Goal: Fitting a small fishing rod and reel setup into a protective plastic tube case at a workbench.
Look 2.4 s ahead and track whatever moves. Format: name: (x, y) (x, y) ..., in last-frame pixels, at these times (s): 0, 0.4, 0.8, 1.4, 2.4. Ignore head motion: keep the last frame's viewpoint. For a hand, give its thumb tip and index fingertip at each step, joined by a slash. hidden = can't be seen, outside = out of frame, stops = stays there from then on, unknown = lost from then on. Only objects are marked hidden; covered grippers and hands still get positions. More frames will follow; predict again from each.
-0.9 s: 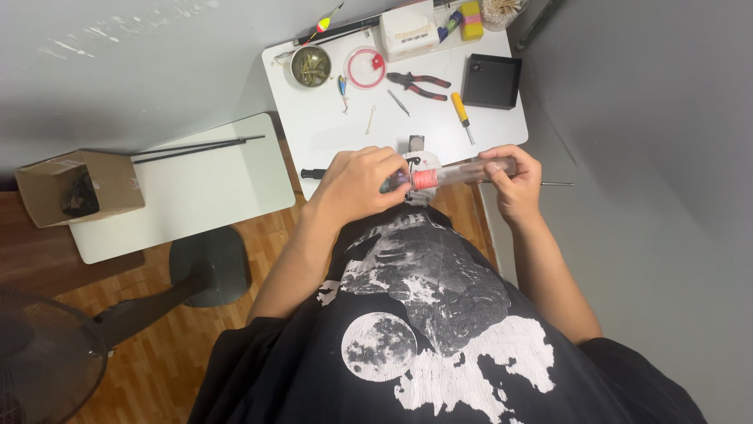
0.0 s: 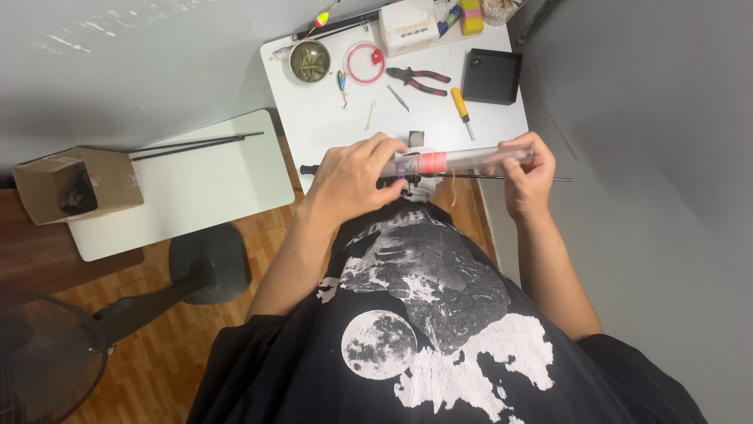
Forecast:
right hand: (502, 160)/(504, 151) (500, 163)/(511, 135) (502, 164)/(513, 130) (506, 169)/(520, 132) (520, 163)/(525, 123)

